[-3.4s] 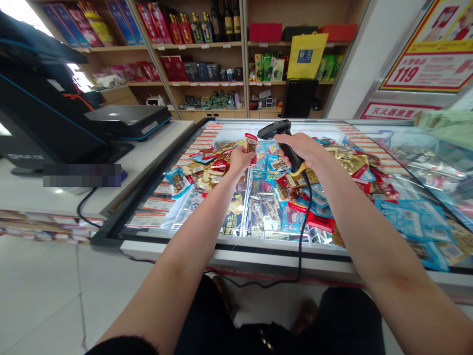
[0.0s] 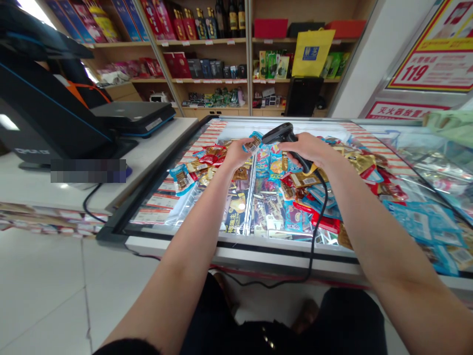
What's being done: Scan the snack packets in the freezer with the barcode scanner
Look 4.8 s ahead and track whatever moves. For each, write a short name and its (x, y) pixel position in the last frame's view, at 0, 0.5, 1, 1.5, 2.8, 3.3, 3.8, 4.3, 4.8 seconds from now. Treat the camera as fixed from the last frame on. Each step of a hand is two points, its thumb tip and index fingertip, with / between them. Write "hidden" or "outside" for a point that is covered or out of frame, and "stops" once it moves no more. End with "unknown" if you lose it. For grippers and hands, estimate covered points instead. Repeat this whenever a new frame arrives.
black barcode scanner: (286, 138) (285, 139) (284, 139) (284, 139) (307, 127) (323, 121) (321, 120) (301, 127) (287, 135)
blue and brown snack packet: (252, 143) (251, 143) (252, 143) (251, 142) hidden (207, 151) stops
light blue snack packet: hidden hidden hidden hidden (297, 162) (298, 161) (300, 156) (263, 144) (256, 146)
left hand: (250, 155)/(253, 141) (250, 154)/(253, 141) (251, 153)/(254, 142) (249, 154)/(254, 140) (222, 146)/(215, 140) (302, 165)/(285, 161) (298, 168)/(290, 158) (261, 155)/(257, 152) (256, 158)/(249, 155)
right hand: (277, 149)/(289, 155) (277, 151)/(291, 157) (279, 152)/(291, 158) (279, 153)/(293, 159) (295, 137)/(304, 139) (312, 128)/(318, 131) (307, 129)/(316, 131) (290, 134)/(297, 138) (278, 140)/(286, 145)

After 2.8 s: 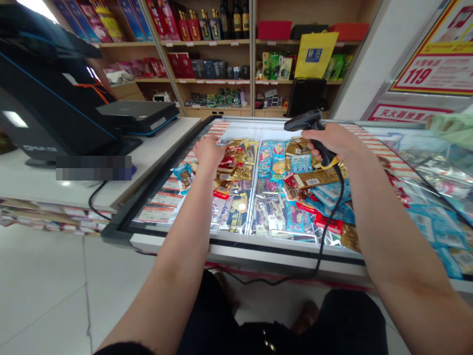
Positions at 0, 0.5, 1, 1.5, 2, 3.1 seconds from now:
black barcode scanner: (311, 128) (327, 122) (325, 121) (305, 128) (291, 135) (290, 135)
light blue snack packet: (301, 163) (302, 162) (303, 156) (267, 144) (260, 146) (260, 146)
left hand: (225, 146)/(219, 140) (305, 166)/(288, 162) (301, 169)/(293, 159) (264, 155)/(260, 152) (259, 159)/(252, 155) (259, 157)/(254, 154)
right hand: (299, 138)/(308, 140) (316, 130)/(322, 132) (311, 130)/(320, 132) (294, 135)/(301, 139) (282, 140)/(290, 146) (280, 139)/(289, 146)

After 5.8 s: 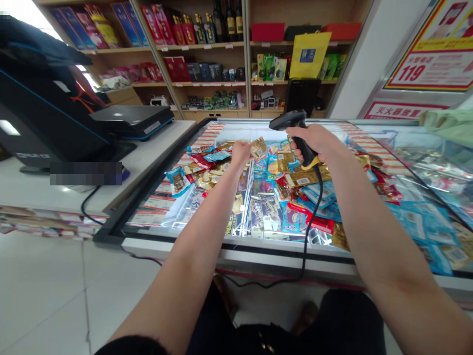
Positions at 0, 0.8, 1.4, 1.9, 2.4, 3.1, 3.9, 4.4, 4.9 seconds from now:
black barcode scanner: (296, 127) (278, 141) (277, 139) (277, 139) (277, 139) (297, 130) (318, 122) (319, 121) (299, 130)
gold snack packet: (258, 148) (248, 146) (247, 146) (248, 144) (248, 143) (234, 146) (218, 149) stops
gold snack packet: hidden hidden hidden hidden hidden (285, 159) (285, 157) (289, 153) (259, 150)
left hand: (252, 148)/(249, 146) (243, 142)/(239, 142) (242, 142)/(237, 140) stops
right hand: (286, 132)/(292, 137) (269, 150)/(278, 154) (269, 151)/(279, 155) (268, 151)/(280, 154) (270, 150)/(282, 155) (287, 138)/(294, 143) (307, 130)/(314, 133) (307, 128)/(315, 131) (289, 138)/(300, 141)

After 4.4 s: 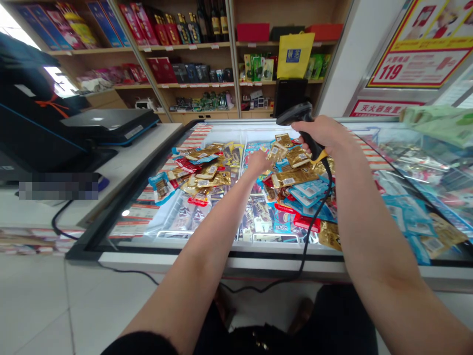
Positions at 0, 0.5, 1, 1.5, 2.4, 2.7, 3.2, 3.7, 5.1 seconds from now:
black barcode scanner: (302, 121) (282, 131) (269, 137) (269, 138) (283, 130) (296, 124) (307, 116) (300, 120) (260, 142)
gold snack packet: (275, 154) (245, 151) (240, 153) (240, 152) (205, 155) (192, 156) stops
gold snack packet: hidden hidden hidden hidden hidden (284, 161) (287, 160) hidden (228, 144)
left hand: (271, 161)/(265, 159) (237, 154)/(235, 151) (230, 154)/(229, 152) (230, 155)/(229, 151) (190, 157)/(188, 154) (223, 149)/(220, 145) (294, 154)/(274, 154) unknown
right hand: (290, 128)/(298, 131) (273, 138)/(283, 142) (260, 147)/(271, 150) (260, 147)/(271, 150) (274, 136)/(282, 141) (287, 131)/(294, 135) (297, 122)/(303, 128) (289, 127)/(296, 131) (253, 155)/(266, 159)

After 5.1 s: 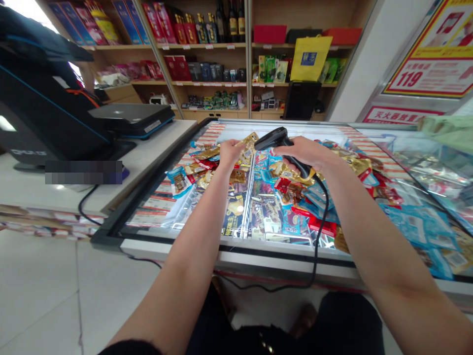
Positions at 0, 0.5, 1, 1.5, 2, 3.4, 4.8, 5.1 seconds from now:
black barcode scanner: (281, 142) (281, 142) (295, 135) (306, 130) (322, 120) (285, 141) (292, 136) (303, 131)
gold snack packet: (248, 143) (247, 142) (222, 142) (223, 145) (224, 149) hidden hidden hidden
gold snack packet: hidden hidden (296, 173) (296, 173) (300, 171) (250, 146) (234, 137) (218, 149)
left hand: (245, 145)/(244, 146) (244, 145)/(243, 145) (216, 142)/(214, 137) (228, 146)/(226, 141) (294, 178)/(293, 160) (245, 148)/(246, 146) (225, 140)/(224, 134) (210, 149)/(206, 145)
right hand: (272, 154)/(285, 160) (274, 154)/(287, 160) (284, 145)/(295, 150) (295, 139)/(304, 143) (311, 129)/(318, 133) (276, 151)/(289, 158) (283, 150)/(296, 153) (292, 143)/(303, 146)

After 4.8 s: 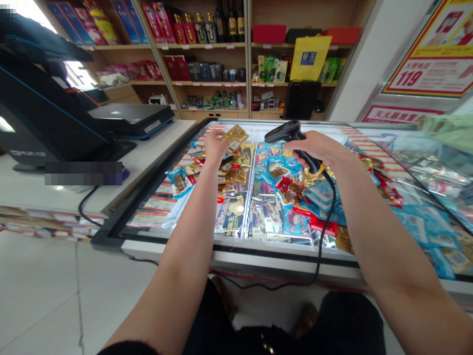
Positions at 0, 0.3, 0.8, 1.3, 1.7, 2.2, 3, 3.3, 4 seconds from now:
black barcode scanner: (293, 136) (303, 131) (312, 127) (326, 118) (314, 129) (298, 138) (300, 135) (311, 129) (330, 119)
gold snack packet: (234, 137) (218, 150) (218, 150) (218, 150) (218, 150) (218, 150) (218, 150) hidden hidden
blue and brown snack packet: (278, 172) (278, 172) (278, 172) (288, 168) (274, 153) (263, 150) (258, 146) (230, 141) (221, 149)
left hand: (225, 140)/(225, 135) (210, 149)/(206, 145) (257, 159)/(253, 158) (280, 173)/(275, 163) (268, 159)/(266, 152) (259, 153)/(257, 148) (252, 148)/(251, 143) (223, 139)/(221, 134) (302, 177)/(300, 157)
right hand: (284, 150)/(297, 153) (293, 143)/(304, 146) (302, 139)/(311, 142) (315, 130)/(323, 134) (303, 140)/(314, 143) (290, 150)/(300, 152) (291, 147)/(302, 149) (300, 141)/(310, 143) (320, 128)/(326, 133)

